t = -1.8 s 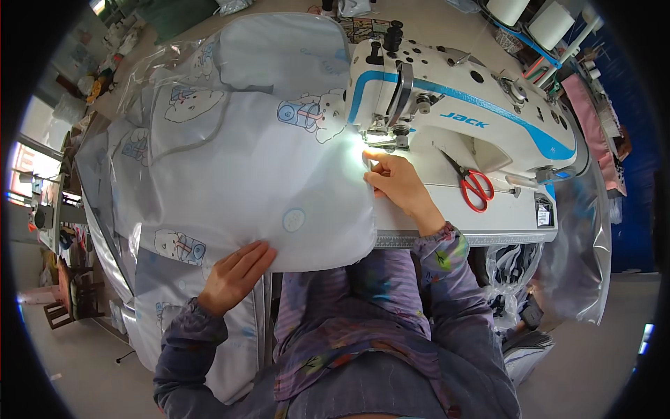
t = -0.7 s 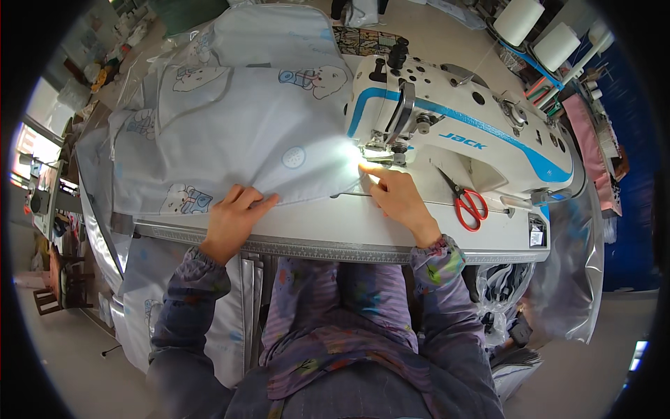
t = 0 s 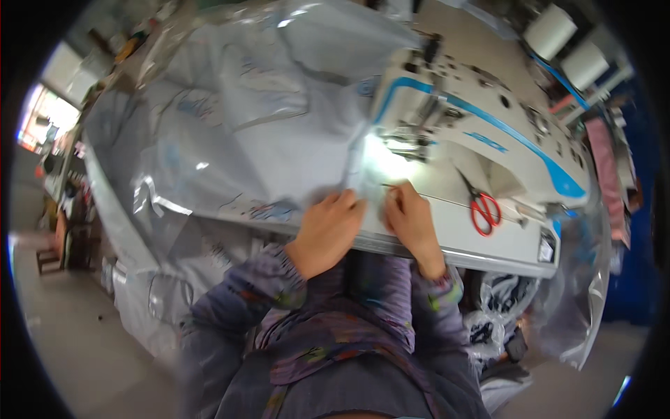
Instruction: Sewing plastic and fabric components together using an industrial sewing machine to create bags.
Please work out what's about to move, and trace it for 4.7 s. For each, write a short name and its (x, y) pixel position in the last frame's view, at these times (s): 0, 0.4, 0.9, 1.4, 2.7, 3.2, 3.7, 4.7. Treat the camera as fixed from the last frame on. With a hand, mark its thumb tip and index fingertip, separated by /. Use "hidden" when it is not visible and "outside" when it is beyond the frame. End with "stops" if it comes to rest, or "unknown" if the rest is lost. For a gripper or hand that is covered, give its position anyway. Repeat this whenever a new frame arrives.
large gray cartoon-print fabric and clear plastic cover: (246, 131) (235, 132) (236, 184) (242, 192) (259, 147) (250, 166) (241, 153) (238, 175)
left hand: (349, 221)/(360, 204) (356, 215)/(365, 200) (359, 217)/(359, 180) (378, 218)/(381, 183) (96, 108)/(86, 109) (215, 131)/(220, 110) (201, 122)/(218, 105) (236, 144)/(236, 117)
right hand: (389, 200)/(384, 190) (213, 197)/(214, 193) (305, 350)/(293, 340) (321, 347)/(310, 331) (316, 309)/(313, 305) (445, 379)/(446, 382) (454, 395)/(450, 394) (455, 382)/(455, 382)

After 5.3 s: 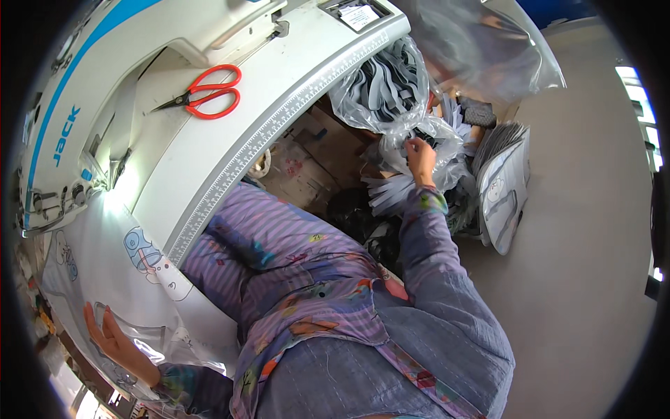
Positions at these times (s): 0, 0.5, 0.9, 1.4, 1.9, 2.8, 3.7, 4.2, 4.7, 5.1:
large gray cartoon-print fabric and clear plastic cover: (120, 293) (129, 310) (129, 310) (129, 310) (129, 310) (124, 312) (112, 302) (102, 296) (100, 300) (100, 302)
gray webbing tab with black buckle: hidden (272, 215) (141, 240) (139, 240) (139, 234) hidden hidden (99, 212) stops
bunch of gray tabs with black buckles: hidden hidden (156, 133) (138, 126) stops
left hand: (101, 316)/(89, 304) (245, 234)/(233, 203) (138, 238)/(146, 234) (139, 240)/(147, 239) (139, 234)/(144, 230) (137, 220)/(127, 209) (123, 204)/(116, 190) (135, 227)/(121, 209) stops
right hand: (406, 143)/(409, 142) (278, 195)/(280, 194) (155, 132)/(145, 123) (148, 215)/(151, 217) (143, 209)/(147, 214) (136, 191)/(140, 184) (138, 177)/(130, 169) (361, 27)/(376, 22) (357, 32)/(367, 32) (358, 33)/(364, 32)

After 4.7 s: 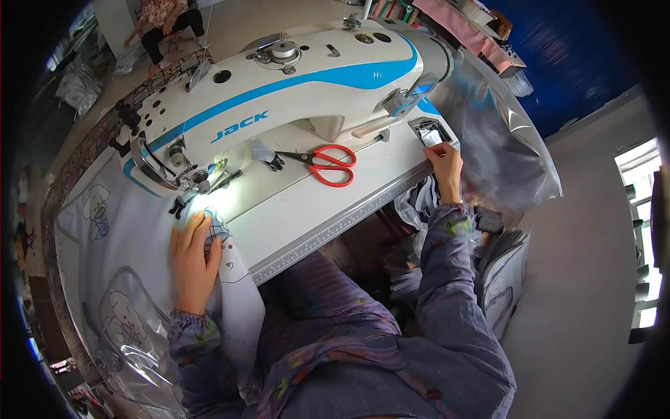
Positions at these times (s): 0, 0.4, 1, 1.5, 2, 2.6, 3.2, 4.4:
large gray cartoon-print fabric and clear plastic cover: (131, 283) (131, 284) (131, 285) (129, 298) (139, 297) (139, 297) (135, 301) (130, 298)
white printed label: (430, 137) (429, 137) (431, 136) (342, 147) (254, 229) (256, 227) (222, 208) hidden
small bunch of white printed labels: hidden hidden hidden hidden (254, 219) (390, 145) (407, 144) (407, 144)
left hand: (214, 240)/(208, 219) (214, 240)/(208, 219) (215, 241)/(209, 218) (220, 235)/(216, 222) (254, 223)/(250, 222) (249, 219)/(252, 221) (217, 207)/(208, 210) (201, 219)/(211, 202)
right hand: (426, 149)/(432, 149) (426, 149)/(429, 149) (427, 144)/(431, 143) (356, 164)/(355, 160) (261, 216)/(262, 211) (397, 144)/(396, 141) (302, 190)/(298, 183) (230, 204)/(229, 198)

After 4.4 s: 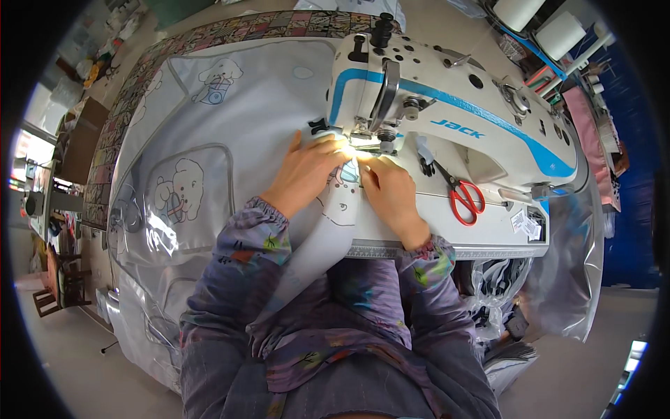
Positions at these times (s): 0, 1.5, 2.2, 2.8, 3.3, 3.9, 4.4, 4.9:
large gray cartoon-print fabric and clear plastic cover: (215, 183) (214, 242) (218, 203) (222, 194) (214, 187) (209, 187) (202, 219) (210, 184)
left hand: (327, 163)/(346, 155) (180, 288)/(175, 294) (110, 321)/(102, 305) (95, 295)/(100, 280) (116, 285)/(97, 264) (112, 253)/(99, 237) (263, 309)/(262, 304) (160, 327)/(145, 332)
right hand: (365, 170)/(365, 163) (331, 327)/(322, 311) (349, 298)/(342, 265) (349, 174)/(351, 154) (346, 189)/(350, 162) (341, 196)/(346, 169) (349, 218)/(350, 178) (345, 224)/(347, 187)

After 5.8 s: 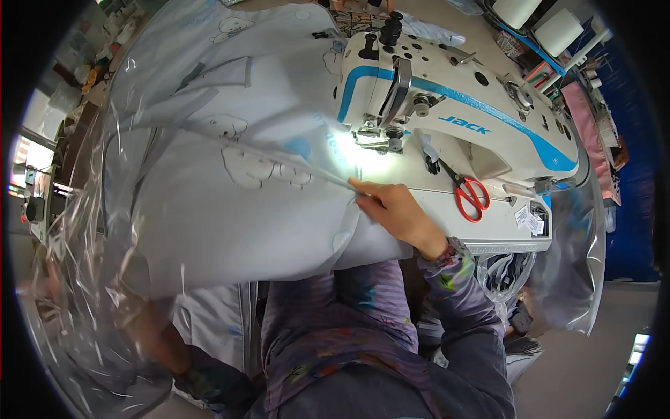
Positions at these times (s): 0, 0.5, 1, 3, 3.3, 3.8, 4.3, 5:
large gray cartoon-print fabric and clear plastic cover: (215, 168) (231, 153) (216, 159) (204, 158) (196, 164) (187, 171) (199, 180) (222, 182)
left hand: (141, 295)/(123, 282) (139, 140)/(116, 111) (345, 178)/(347, 157) (282, 168)/(290, 168) (295, 192)/(292, 188) (325, 173)/(342, 156) (347, 185)/(354, 164) (164, 147)/(160, 130)
right hand: (363, 204)/(352, 181) (371, 178)/(355, 162) (372, 171)/(358, 155) (372, 171)/(355, 150) (346, 231)/(342, 216) (238, 303)/(231, 286) (314, 329)/(307, 327) (315, 310)/(312, 303)

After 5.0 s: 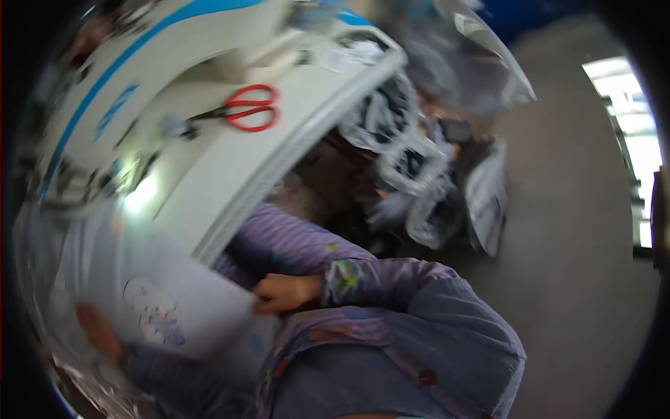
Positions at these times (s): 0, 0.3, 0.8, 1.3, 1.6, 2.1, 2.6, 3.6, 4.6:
large gray cartoon-print fabric and clear plastic cover: (131, 293) (134, 289) (145, 285) (72, 298) (72, 298) (72, 298) (71, 302) (61, 262) (63, 249)
gray-trimmed pocket panel with straps: (488, 197) (488, 197) (510, 211) (334, 289) (182, 318) (132, 330) (131, 326) (139, 299) (139, 291)
left hand: (94, 311)/(82, 304) (101, 331)/(91, 320) (99, 310)/(93, 294) (338, 304)/(319, 244) (137, 364)/(136, 357) (163, 223)/(148, 203) (180, 210)/(159, 195) (158, 205)/(139, 190) (265, 241)/(261, 210)
right hand: (261, 314)/(259, 308) (463, 196)/(465, 191) (513, 245)/(514, 249) (406, 304)/(425, 247) (212, 239)/(186, 216) (207, 249)/(188, 218) (184, 194)/(164, 185) (222, 224)/(217, 219) (333, 198)/(329, 192)

